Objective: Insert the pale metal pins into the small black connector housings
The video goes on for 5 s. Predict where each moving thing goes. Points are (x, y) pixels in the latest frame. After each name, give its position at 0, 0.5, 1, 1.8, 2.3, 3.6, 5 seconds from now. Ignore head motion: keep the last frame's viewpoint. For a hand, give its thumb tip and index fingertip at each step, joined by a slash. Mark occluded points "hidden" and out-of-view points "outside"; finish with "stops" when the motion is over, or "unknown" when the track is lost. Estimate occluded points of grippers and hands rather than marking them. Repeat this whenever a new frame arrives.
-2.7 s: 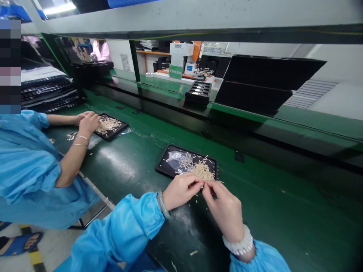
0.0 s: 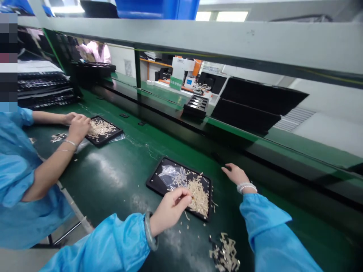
small black connector housing: (227, 167) (223, 192) outside outside hidden (231, 258) (274, 268)
small pale pin strip: hidden hidden (221, 256) (224, 240) (226, 230) (203, 247) hidden

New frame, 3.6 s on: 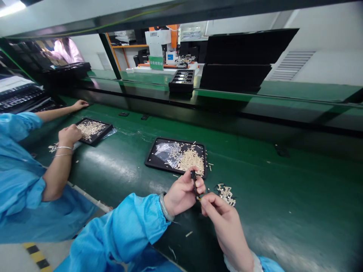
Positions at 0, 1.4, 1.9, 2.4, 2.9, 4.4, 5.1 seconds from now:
small black connector housing: (195, 185) (207, 182) (201, 179) (196, 175) (200, 182) (203, 180) (209, 194)
small pale pin strip: (199, 199) hidden hidden hidden (208, 196) (212, 191) hidden
left hand: (198, 184)/(197, 171) (209, 196)/(203, 190) unknown
right hand: (202, 199)/(202, 208) (212, 194)/(211, 201) (207, 201)/(206, 191) (207, 195)/(208, 197) (210, 198)/(210, 205) (221, 205)/(212, 193) (217, 200)/(214, 197)

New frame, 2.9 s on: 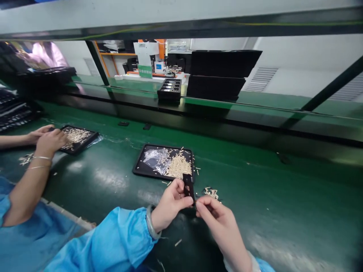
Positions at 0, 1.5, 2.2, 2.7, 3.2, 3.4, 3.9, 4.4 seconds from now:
small black connector housing: (188, 188) (192, 187) (198, 202) (198, 200) (194, 197) (195, 190) (198, 192) (234, 141)
left hand: (195, 200)/(181, 192) (192, 194)/(188, 185) (194, 196)/(196, 197) (189, 196)/(196, 199) (186, 197)/(196, 199) (187, 198)/(197, 193) (185, 200)/(200, 196) (186, 191)/(194, 191)
right hand: (197, 203)/(197, 210) (207, 209)/(198, 198) (203, 205)/(201, 202) (200, 204)/(200, 208) (197, 204)/(199, 209) (207, 198)/(203, 197) (203, 197)/(200, 198) (224, 179)/(220, 179)

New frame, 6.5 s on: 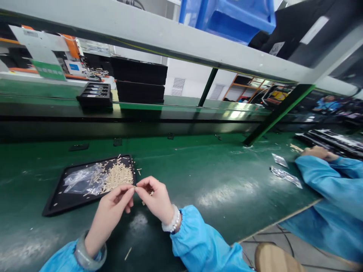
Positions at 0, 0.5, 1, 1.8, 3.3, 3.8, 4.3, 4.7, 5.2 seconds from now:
small black connector housing: (79, 147) (79, 147) (79, 147) (79, 147) (79, 147) (79, 147) (79, 147) (117, 148) (134, 158)
small pale pin strip: (135, 187) hidden hidden (116, 183) (118, 188) (121, 180) (128, 182) (145, 192) (158, 176)
right hand: (137, 189)/(137, 188) (114, 187)/(113, 186) (131, 166)/(127, 166) (118, 184)/(117, 187) (120, 185)/(121, 189) (121, 181)/(122, 183) (126, 183)/(131, 187) (147, 192)/(151, 199) (159, 177)/(154, 175)

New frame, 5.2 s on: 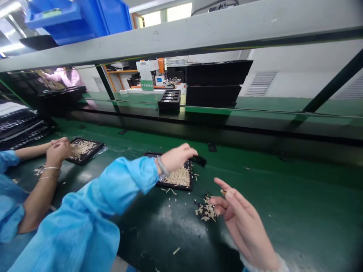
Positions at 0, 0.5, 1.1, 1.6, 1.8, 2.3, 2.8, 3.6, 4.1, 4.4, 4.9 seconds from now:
small black connector housing: (199, 160) (183, 197) (173, 198) (173, 198) (174, 198) (173, 197) (171, 196) (166, 196) stops
small pale pin strip: (223, 191) (200, 206) (187, 212) (187, 212) (187, 213) (188, 211) (189, 211) (188, 212) (188, 213) (188, 213) hidden
left hand: (187, 157)/(197, 156) (185, 186)/(186, 187) (184, 194)/(184, 189) (184, 192)/(185, 189) (185, 193)/(185, 190) (184, 190)/(184, 191) (183, 189)/(183, 193) (179, 191)/(180, 194) (178, 190)/(180, 192) (177, 190)/(180, 192) (178, 193)/(180, 193)
right hand: (225, 192)/(218, 187) (205, 205)/(201, 208) (189, 210)/(191, 222) (190, 211)/(191, 220) (189, 212)/(191, 222) (190, 210)/(190, 221) (191, 212)/(192, 222) (193, 214)/(191, 218) (193, 215)/(191, 218) (193, 218)/(190, 219) (187, 227)/(181, 225)

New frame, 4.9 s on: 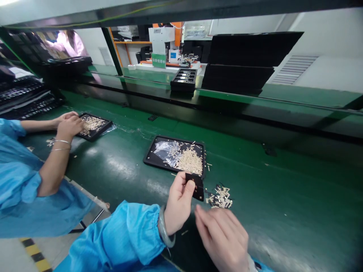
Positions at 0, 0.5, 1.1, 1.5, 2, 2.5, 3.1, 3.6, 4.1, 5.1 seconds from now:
small black connector housing: (196, 187) (206, 196) (210, 196) (210, 197) (209, 197) (208, 196) (209, 196) (210, 196) (270, 148) (270, 148)
left hand: (193, 180)/(195, 181) (206, 185)/(210, 186) (205, 191)/(208, 194) (205, 192)/(209, 197) (203, 192)/(208, 199) (202, 193)/(208, 199) (201, 195)/(208, 202) (202, 192)/(211, 195) (201, 192)/(209, 191) (212, 191)/(209, 191)
right hand: (202, 215)/(196, 213) (214, 206)/(205, 202) (216, 199)/(213, 198) (215, 199)/(213, 202) (212, 200)/(212, 206) (212, 200)/(212, 204) (210, 201)/(211, 205) (216, 198)/(211, 199) (242, 176)/(239, 173) (225, 194)/(220, 193)

